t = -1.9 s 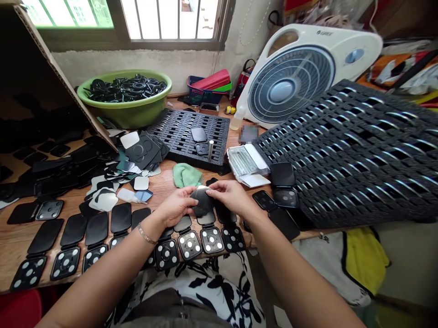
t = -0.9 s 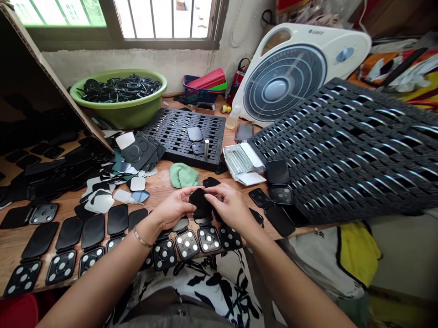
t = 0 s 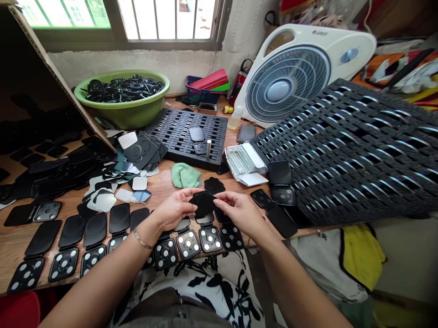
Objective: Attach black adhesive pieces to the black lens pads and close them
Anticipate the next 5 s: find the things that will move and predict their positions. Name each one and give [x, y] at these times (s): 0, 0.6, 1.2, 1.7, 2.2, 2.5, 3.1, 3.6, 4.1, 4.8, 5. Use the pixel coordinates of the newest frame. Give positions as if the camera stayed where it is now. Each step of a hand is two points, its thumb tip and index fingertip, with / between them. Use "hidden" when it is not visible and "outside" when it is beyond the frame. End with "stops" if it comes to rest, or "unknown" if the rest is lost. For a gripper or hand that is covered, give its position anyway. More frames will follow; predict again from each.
small stack of black adhesive pieces: [202, 203] [200, 198] [213, 206] [198, 198] [196, 198] [198, 199] [199, 204] [196, 195] [200, 194] [197, 197] [196, 194]
black adhesive piece: hidden [242, 196] [252, 217] hidden hidden hidden hidden hidden hidden hidden hidden
black adhesive piece: hidden hidden hidden hidden hidden hidden [205, 198] [213, 185] hidden hidden hidden
left hand: [202, 209]/[205, 192] [200, 205]/[201, 189] [210, 214]/[214, 194] [199, 205]/[199, 189] [189, 188]/[195, 188] [192, 191]/[198, 189] [198, 196]/[200, 194] [192, 188]/[193, 188] [195, 189]/[197, 186] [197, 200]/[196, 184] [198, 198]/[195, 183]
right hand: [214, 199]/[212, 199] [249, 204]/[250, 202] [255, 212]/[255, 210] [218, 187]/[224, 191] [200, 207]/[201, 198] [203, 206]/[205, 198] [210, 197]/[216, 200] [219, 180]/[224, 183] [202, 203]/[208, 197] [205, 188]/[206, 184] [205, 193]/[208, 185]

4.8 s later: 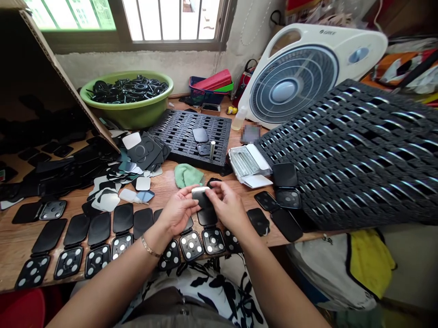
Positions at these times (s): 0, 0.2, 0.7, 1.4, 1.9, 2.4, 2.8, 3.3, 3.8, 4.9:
small stack of black adhesive pieces: [201, 198] [200, 195] [199, 193] [197, 193] [205, 203] [217, 186] hidden hidden hidden hidden
bunch of black and white adhesive pieces: [132, 168] [132, 168] [132, 168] [132, 168] [132, 168] [132, 168] [132, 168] [132, 168] [131, 166] [119, 160]
black adhesive piece: hidden [207, 194] [214, 187] [216, 187] hidden hidden hidden hidden hidden hidden
left hand: [201, 201]/[199, 185] [201, 200]/[199, 184] [198, 204]/[198, 184] [197, 204]/[197, 185] [204, 214]/[207, 195] [194, 205]/[191, 193] [155, 205]/[156, 195] [108, 193]/[115, 185] [131, 182]/[132, 165] [122, 163]/[127, 163]
right hand: [209, 190]/[209, 185] [208, 194]/[211, 186] [216, 186]/[216, 183] [223, 184]/[223, 186] [209, 200]/[212, 201] [226, 183]/[224, 184] [244, 192]/[241, 191] [173, 198]/[174, 198] [146, 194]/[146, 191] [154, 200]/[155, 197]

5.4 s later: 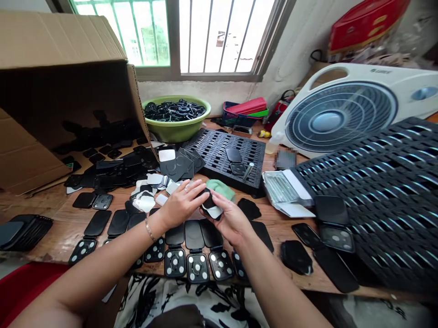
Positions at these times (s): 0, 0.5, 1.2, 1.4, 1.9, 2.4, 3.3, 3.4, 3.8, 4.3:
bunch of black and white adhesive pieces: [209, 203] [212, 223] [252, 252] [259, 257] [261, 264] [262, 261] [252, 253] [252, 253] [241, 240] [230, 230]
black adhesive piece: hidden hidden hidden [271, 266] [287, 270] [302, 254] hidden hidden hidden hidden
black adhesive piece: hidden hidden hidden hidden hidden hidden [275, 260] [275, 260] [263, 216] hidden
left hand: [201, 202]/[211, 197] [209, 211]/[213, 205] [272, 274]/[256, 235] [276, 279]/[261, 243] [280, 281]/[259, 236] [276, 274]/[259, 237] [261, 263]/[256, 244] [261, 264]/[257, 244] [248, 247]/[243, 226] [241, 236]/[234, 217]
right hand: [211, 193]/[209, 187] [222, 217]/[217, 211] [273, 271]/[276, 264] [278, 278]/[273, 253] [300, 261]/[296, 265] [298, 257]/[297, 248] [288, 268]/[287, 263] [287, 268]/[290, 262] [271, 224]/[273, 216] [246, 230]/[245, 228]

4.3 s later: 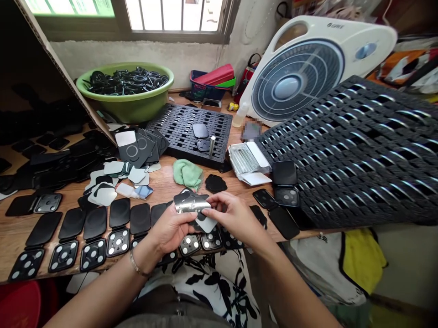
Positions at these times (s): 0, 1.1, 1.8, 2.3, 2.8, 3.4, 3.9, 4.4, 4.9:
bunch of black and white adhesive pieces: [194, 209] [205, 211] [198, 210] [200, 212] [201, 214] [205, 214] [204, 212] [201, 210] [199, 207]
black adhesive piece: hidden [243, 204] [216, 185] hidden hidden hidden hidden hidden hidden
left hand: [201, 213]/[197, 196] [212, 218]/[210, 199] [187, 195]/[200, 193] [190, 190]/[208, 195] [207, 218]/[207, 200] [211, 219]/[209, 198] [210, 216]/[204, 197] [207, 212]/[202, 195] [202, 211]/[198, 194]
right hand: [207, 206]/[208, 204] [245, 211]/[241, 202] [224, 186]/[222, 181] [198, 219]/[196, 197] [218, 190]/[221, 194] [212, 201]/[213, 201] [223, 177]/[225, 183] [218, 194]/[220, 197] [221, 195]/[208, 185]

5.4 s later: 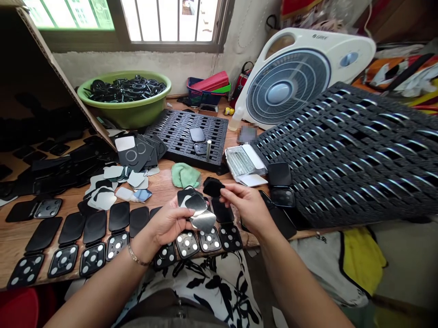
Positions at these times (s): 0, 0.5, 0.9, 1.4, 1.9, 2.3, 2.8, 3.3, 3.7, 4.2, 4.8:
bunch of black and white adhesive pieces: [196, 209] [195, 211] [194, 208] [194, 206] [187, 201] [188, 201] [190, 202] [190, 205] [200, 210] [209, 215] [200, 214]
black adhesive piece: hidden hidden [198, 204] [210, 185] hidden hidden hidden hidden hidden hidden hidden
black adhesive piece: hidden hidden hidden hidden [201, 209] [212, 185] hidden hidden hidden hidden hidden
black adhesive piece: hidden hidden hidden hidden hidden hidden hidden [213, 185] [247, 210] hidden hidden
left hand: [199, 212]/[198, 194] [194, 215]/[194, 200] [199, 214]/[197, 196] [199, 210]/[193, 197] [193, 203]/[188, 190] [186, 194]/[188, 190] [181, 188]/[195, 189] [192, 208]/[188, 195] [201, 219]/[200, 203] [207, 208]/[209, 204] [196, 205]/[199, 203]
right hand: [218, 191]/[213, 189] [218, 181]/[218, 182] [201, 205]/[202, 201] [211, 184]/[215, 187] [205, 208]/[210, 213] [216, 182]/[223, 187] [200, 204]/[193, 198] [218, 183]/[218, 180] [252, 206]/[250, 201] [214, 222]/[218, 205] [249, 212]/[248, 209]

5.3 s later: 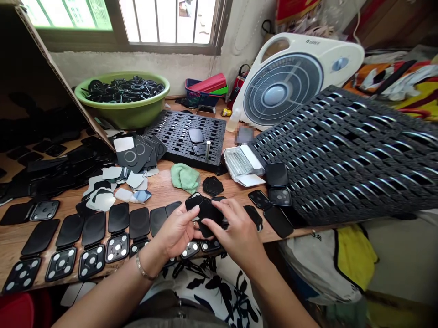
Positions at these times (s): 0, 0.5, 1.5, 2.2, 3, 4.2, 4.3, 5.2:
bunch of black and white adhesive pieces: [204, 213] [195, 207] [186, 201] [194, 216] [194, 219] [192, 217] [191, 216] [187, 208]
black adhesive piece: hidden hidden hidden [190, 208] [210, 186] hidden hidden hidden
left hand: [202, 206]/[203, 202] [196, 211]/[196, 200] [191, 198]/[191, 195] [201, 228]/[198, 211] [198, 228]/[197, 212] [197, 227]/[198, 209] unknown
right hand: [211, 216]/[213, 203] [213, 183]/[218, 186] [205, 197]/[207, 196] [194, 210]/[186, 195] [208, 183]/[209, 180] [218, 178]/[215, 180] [219, 179]/[215, 180] [209, 201]/[195, 193]

